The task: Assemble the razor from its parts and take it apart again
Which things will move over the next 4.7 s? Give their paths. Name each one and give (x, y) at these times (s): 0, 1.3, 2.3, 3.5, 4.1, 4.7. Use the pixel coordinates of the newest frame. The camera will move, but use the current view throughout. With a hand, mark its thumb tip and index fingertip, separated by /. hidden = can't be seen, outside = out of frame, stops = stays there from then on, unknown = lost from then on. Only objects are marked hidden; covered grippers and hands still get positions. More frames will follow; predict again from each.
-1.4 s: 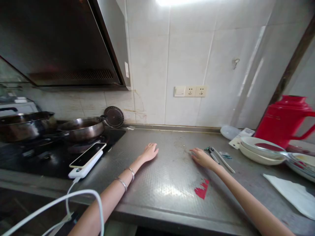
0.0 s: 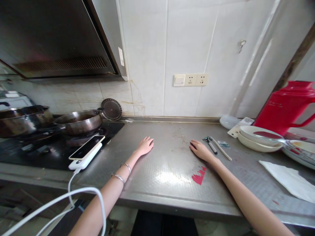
black and silver razor handle: (212, 147) (212, 147) (211, 143) (173, 143) (163, 144) (164, 143)
white toothbrush: (221, 149) (221, 149) (221, 149) (221, 149) (220, 149) (212, 145)
black razor head: (205, 139) (205, 139) (206, 138) (170, 133) (163, 136) (162, 135)
right hand: (191, 146)/(189, 143) (190, 146)/(188, 143) (214, 148)/(212, 150) (179, 143)/(181, 148) (220, 146)/(223, 150) (210, 146)/(213, 151)

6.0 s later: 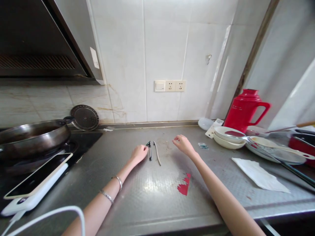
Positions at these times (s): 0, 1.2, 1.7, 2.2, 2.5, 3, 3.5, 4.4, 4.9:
clear pack of teal razor cartridges: (203, 146) (203, 145) (200, 144) (167, 147) (161, 149) stops
left hand: (147, 148)/(146, 153) (144, 149)/(144, 153) (144, 149)/(144, 153) (144, 150)/(144, 153) (144, 150)/(144, 153) (144, 150)/(144, 153) (138, 147)/(136, 144) (151, 150)/(148, 151) (146, 146)/(147, 148)
right hand: (174, 141)/(175, 141) (203, 148)/(202, 142) (201, 146)/(199, 140) (168, 149)/(167, 143) (163, 151)/(161, 144) (162, 152)/(161, 144) (176, 146)/(175, 143) stops

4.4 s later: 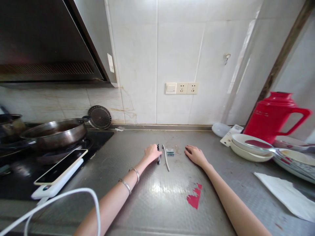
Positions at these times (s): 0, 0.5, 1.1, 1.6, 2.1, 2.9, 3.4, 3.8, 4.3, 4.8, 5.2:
black and silver razor handle: (158, 155) (154, 154) (147, 152) (149, 152) (149, 152) (159, 149) (159, 151) stops
black razor head: (158, 146) (155, 144) (150, 145) (153, 147) (154, 146) (160, 145) stops
left hand: (160, 153)/(157, 153) (155, 148)/(156, 151) (152, 149)/(151, 148) (153, 146)/(151, 150) (154, 146)/(152, 150) (160, 148)/(158, 158) (160, 150)/(158, 159) (160, 150)/(158, 159) (161, 151)/(161, 160) stops
right hand: (186, 151)/(185, 148) (186, 151)/(185, 148) (186, 151)/(185, 148) (186, 151)/(185, 148) (186, 151)/(185, 148) (165, 144)/(160, 143) (164, 147)/(161, 147) stops

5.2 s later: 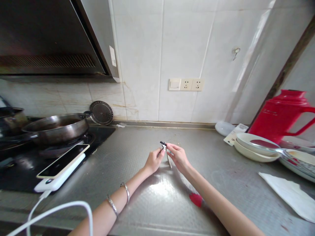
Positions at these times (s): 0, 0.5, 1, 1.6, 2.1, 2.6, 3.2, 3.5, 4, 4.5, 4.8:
black and silver razor handle: (163, 149) (160, 146) (155, 142) (157, 144) (158, 146) (159, 149) (161, 147) stops
white toothbrush: (169, 159) (169, 159) (169, 159) (169, 159) (170, 154) (178, 135) (181, 144) (179, 145) (185, 145) stops
left hand: (165, 151)/(165, 156) (162, 147)/(160, 156) (156, 143)/(156, 153) (158, 145)/(156, 154) (158, 147)/(160, 153) (163, 148)/(161, 147) (167, 150)/(164, 151) (169, 152)/(166, 153) stops
right hand: (168, 145)/(166, 145) (168, 141)/(167, 141) (159, 138)/(158, 136) (168, 146)/(171, 149) (169, 157)/(169, 159) (183, 140)/(179, 140) (182, 144)/(178, 144) (181, 145)/(178, 144) stops

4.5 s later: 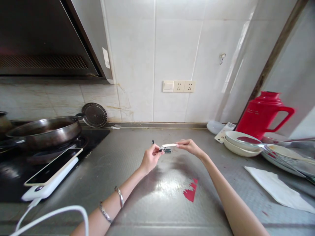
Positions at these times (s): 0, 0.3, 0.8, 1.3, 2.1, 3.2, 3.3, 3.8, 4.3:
white toothbrush: (173, 145) (171, 145) (172, 140) (170, 139) (170, 141) (172, 139) (170, 142) stops
left hand: (164, 152)/(161, 153) (163, 152)/(160, 153) (161, 151)/(159, 152) (162, 145)/(159, 146) stops

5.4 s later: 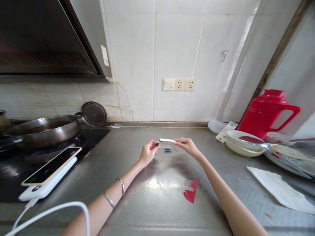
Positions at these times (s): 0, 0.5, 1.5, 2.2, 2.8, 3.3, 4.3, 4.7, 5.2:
white toothbrush: (170, 140) (170, 139) (171, 140) (171, 141) (172, 141) (171, 135) (167, 145) (166, 153) (166, 149)
left hand: (160, 147)/(157, 147) (160, 147)/(158, 148) (160, 148)/(158, 148) (161, 148)/(158, 148) (160, 147)/(157, 148) (157, 144)/(155, 145) (153, 143)/(158, 144) (153, 143)/(157, 148) (155, 144)/(157, 147)
right hand: (175, 143)/(172, 142) (175, 143)/(172, 141) (175, 142)/(173, 140) (175, 143)/(173, 142) (176, 143)/(173, 142) (176, 140)/(174, 141) (168, 152)/(168, 144) (167, 162)/(168, 151) (166, 159)/(166, 149)

